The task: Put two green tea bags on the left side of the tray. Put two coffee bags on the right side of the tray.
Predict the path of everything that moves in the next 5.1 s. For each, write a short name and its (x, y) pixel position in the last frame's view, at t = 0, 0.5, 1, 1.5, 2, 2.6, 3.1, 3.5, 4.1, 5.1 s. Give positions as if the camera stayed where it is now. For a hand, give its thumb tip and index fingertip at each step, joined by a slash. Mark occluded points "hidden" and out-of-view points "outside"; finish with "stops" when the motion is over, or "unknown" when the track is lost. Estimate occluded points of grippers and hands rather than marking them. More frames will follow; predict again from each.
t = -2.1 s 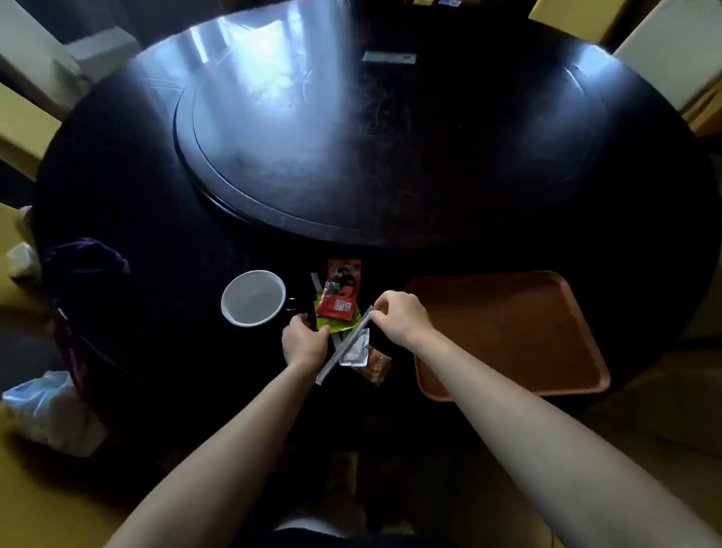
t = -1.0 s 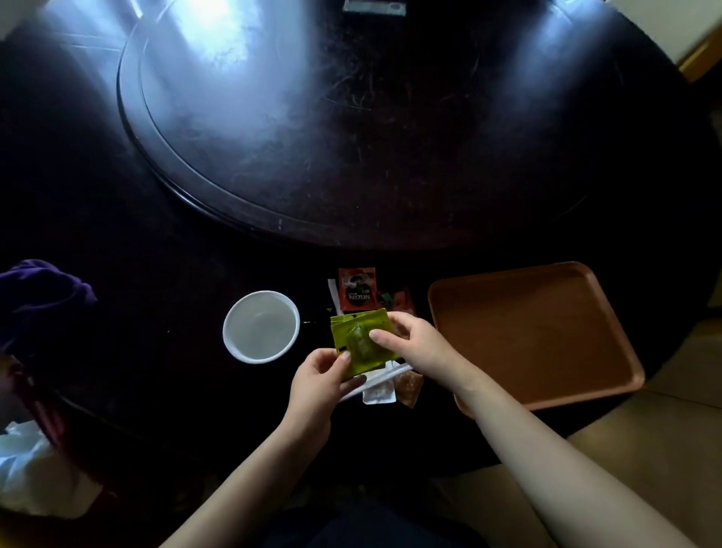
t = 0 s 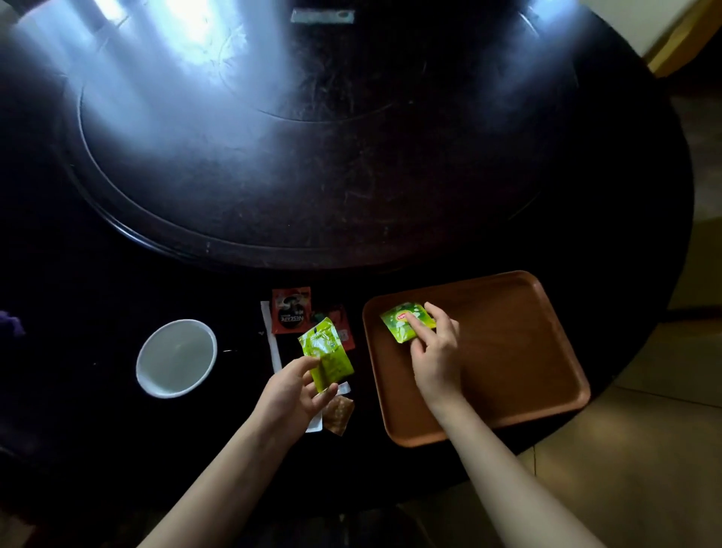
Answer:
green tea bag: (326, 353) (333, 356) (404, 360) (431, 340) (445, 335) (444, 313) (438, 312) (439, 314) (447, 311) (447, 311)
left hand: (323, 358)/(331, 357) (329, 362)/(337, 361) (407, 368)/(419, 370) (422, 356)/(423, 347) (433, 352)/(435, 352) (377, 349)/(366, 324) (375, 348)/(362, 319) (376, 348)/(362, 319) (320, 327)/(308, 314) (289, 310)/(261, 297)
right hand: (419, 341)/(408, 315) (398, 347)/(397, 319) (416, 351)/(422, 349) (445, 349)/(441, 344) (458, 329)/(453, 329) (453, 310)/(456, 309) (451, 308)/(459, 305) (453, 311)/(460, 307) (407, 312)/(414, 303) (338, 328)/(343, 302)

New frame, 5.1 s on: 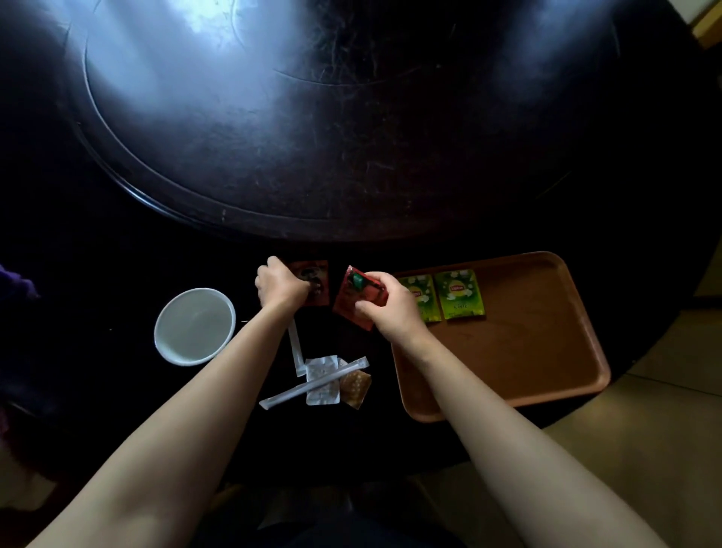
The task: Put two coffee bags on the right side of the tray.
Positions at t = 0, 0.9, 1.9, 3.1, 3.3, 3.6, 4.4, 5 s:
red Nescafe coffee sachet: (359, 297) (488, 299) (531, 292) (505, 286) stops
red Nescafe coffee sachet: (310, 282) (453, 302) (458, 306) (509, 293) (516, 308) (546, 310) (541, 280) (538, 284)
left hand: (307, 284)/(278, 269) (458, 272)/(469, 284) (473, 299)/(470, 288) (497, 287)/(504, 291) (497, 280)/(507, 300) (536, 322)/(540, 308) (507, 376)/(519, 354) (504, 385)/(515, 351)
right hand: (358, 303)/(364, 277) (477, 302)/(485, 295) (547, 292)/(549, 294) (527, 313)/(528, 309) (563, 322)/(553, 306) (562, 309)/(569, 288) (560, 266)/(564, 264) (546, 284)/(550, 269)

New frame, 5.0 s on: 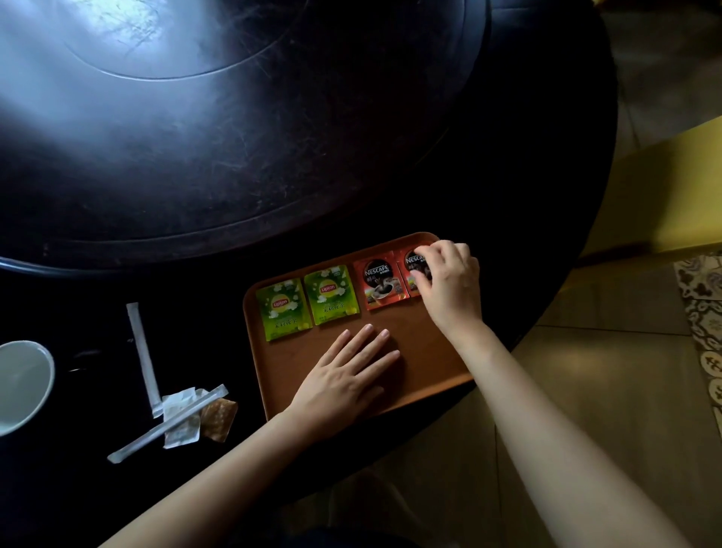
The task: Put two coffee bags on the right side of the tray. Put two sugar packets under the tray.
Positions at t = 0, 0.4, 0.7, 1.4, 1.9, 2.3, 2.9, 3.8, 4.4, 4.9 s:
brown sugar packet: (219, 418) (219, 418) (219, 418) (219, 418) (219, 418) (219, 418) (174, 421) (302, 401) (296, 398) (289, 403)
brown sugar packet with white back: (182, 417) (182, 417) (182, 417) (182, 417) (182, 417) (182, 417) (155, 365) (193, 345) (202, 359) (219, 365)
paper-wrapped straw: (144, 359) (144, 359) (144, 359) (144, 359) (158, 353) (140, 359) (145, 345) (186, 313) (193, 327) (212, 329)
paper-wrapped straw: (168, 424) (168, 424) (168, 424) (169, 420) (155, 404) (138, 386) (136, 364) (191, 318) (203, 323) (222, 326)
left hand: (381, 387)/(393, 348) (381, 385)/(395, 345) (323, 386)/(335, 363) (156, 389)/(133, 378) (137, 394)/(151, 388) (125, 402)/(143, 410) (153, 377)/(166, 377) (206, 346)/(214, 348) (218, 358)/(223, 358) (237, 363)/(244, 362)
right hand: (419, 269)/(424, 251) (420, 271)/(425, 255) (383, 291)/(382, 278) (197, 401)/(201, 382) (171, 388)/(176, 392) (169, 397)/(206, 364) (163, 391)/(166, 390) (304, 380)/(305, 379) (299, 373)/(304, 366) (299, 410)/(302, 392)

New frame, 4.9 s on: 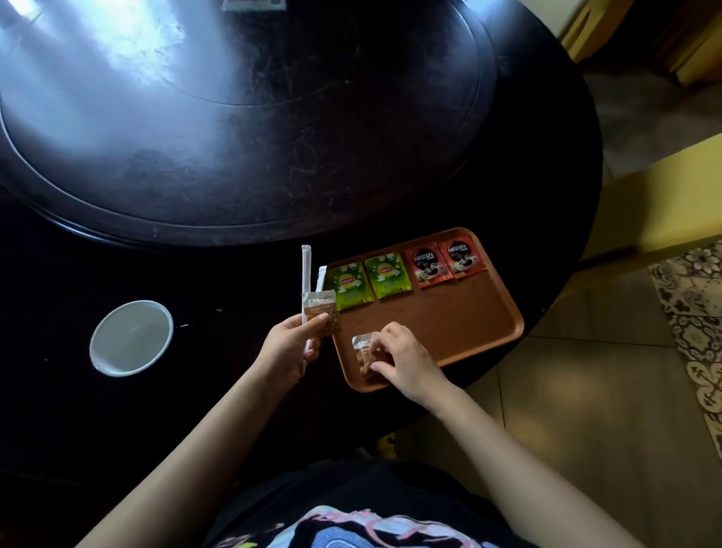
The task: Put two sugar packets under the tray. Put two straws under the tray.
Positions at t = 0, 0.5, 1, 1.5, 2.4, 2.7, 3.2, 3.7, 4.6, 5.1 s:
brown sugar packet with white back: (322, 313) (359, 321) (413, 339) (408, 340) (414, 344) stops
paper-wrapped straw: (306, 292) (342, 297) (380, 311) (378, 313) (426, 300) (450, 293) (467, 291) (456, 309) (457, 308) (477, 309)
paper-wrapped straw: (319, 286) (355, 295) (378, 324) (377, 325) (427, 316) (440, 308) (409, 312) (380, 305) (390, 306) (454, 306)
left hand: (327, 317)/(333, 317) (361, 325)/(367, 324) (378, 350)/(372, 342) (375, 352)/(368, 340) (415, 324)/(423, 332) (431, 311)/(429, 324) (401, 313)/(407, 318) (371, 312)/(381, 313) (383, 314)/(390, 313) (438, 320)/(439, 320)
right hand: (372, 363)/(373, 349) (369, 317)/(369, 313) (417, 330)/(422, 327) (405, 338)/(415, 319) (448, 260)/(443, 265) (485, 269)/(484, 269) (519, 285)/(518, 286) (495, 288)/(493, 295) (507, 281)/(512, 286) (483, 288)/(483, 294)

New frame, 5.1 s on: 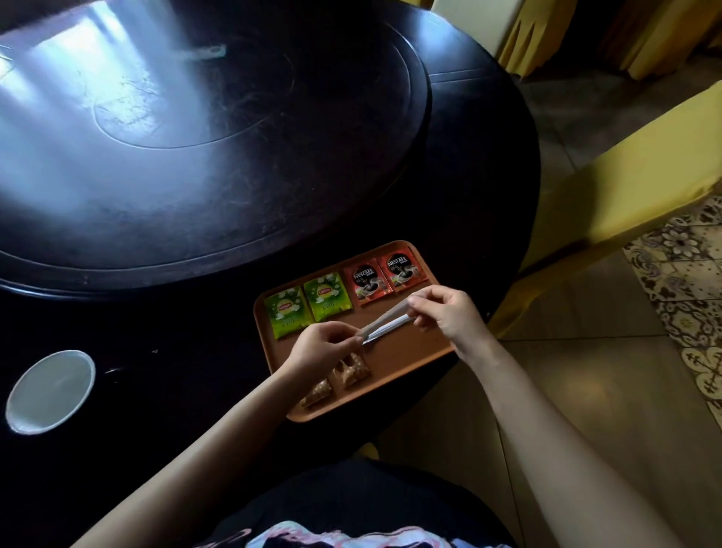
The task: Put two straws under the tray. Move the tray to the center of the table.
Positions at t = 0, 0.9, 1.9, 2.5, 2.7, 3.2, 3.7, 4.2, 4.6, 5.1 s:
paper-wrapped straw: (380, 321) (414, 337) (415, 342) (301, 213) stops
brown plastic tray: (359, 329) (359, 329) (359, 329) (359, 327) (360, 326) (363, 325) (307, 251) (258, 197) (256, 193) (262, 198)
left hand: (365, 338)/(367, 337) (380, 353)/(382, 347) (383, 345)/(385, 344) (274, 356)/(263, 347) (269, 355)/(263, 347) (263, 349)/(263, 339) (200, 276)/(203, 264) (163, 216)/(170, 204) (168, 204)/(178, 198) (161, 209)/(161, 198)
right hand: (410, 299)/(408, 305) (453, 312)/(453, 316) (452, 311)/(455, 308) (446, 294)/(449, 292) (445, 294)/(448, 292) (456, 299)/(458, 294) (402, 227)/(407, 222) (338, 178)/(345, 179) (330, 177)/(335, 180) (332, 180)/(338, 182)

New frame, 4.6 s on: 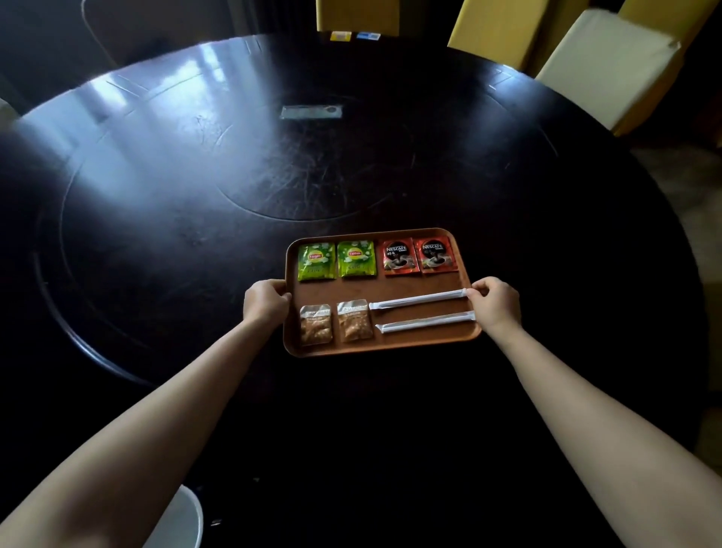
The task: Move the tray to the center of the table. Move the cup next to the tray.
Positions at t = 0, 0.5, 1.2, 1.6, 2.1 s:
brown plastic tray: (380, 292) (381, 292) (352, 296) stops
cup with white interior: (177, 521) (177, 521) (177, 521) (151, 539) (191, 351)
left hand: (287, 294)/(295, 285) (280, 300)/(279, 284) (179, 352)/(172, 318) (176, 354)/(168, 319) (162, 360)/(147, 324)
right hand: (468, 287)/(471, 289) (472, 292)/(473, 291) (210, 525)/(218, 500) (204, 525)/(208, 528) (238, 353)/(244, 362)

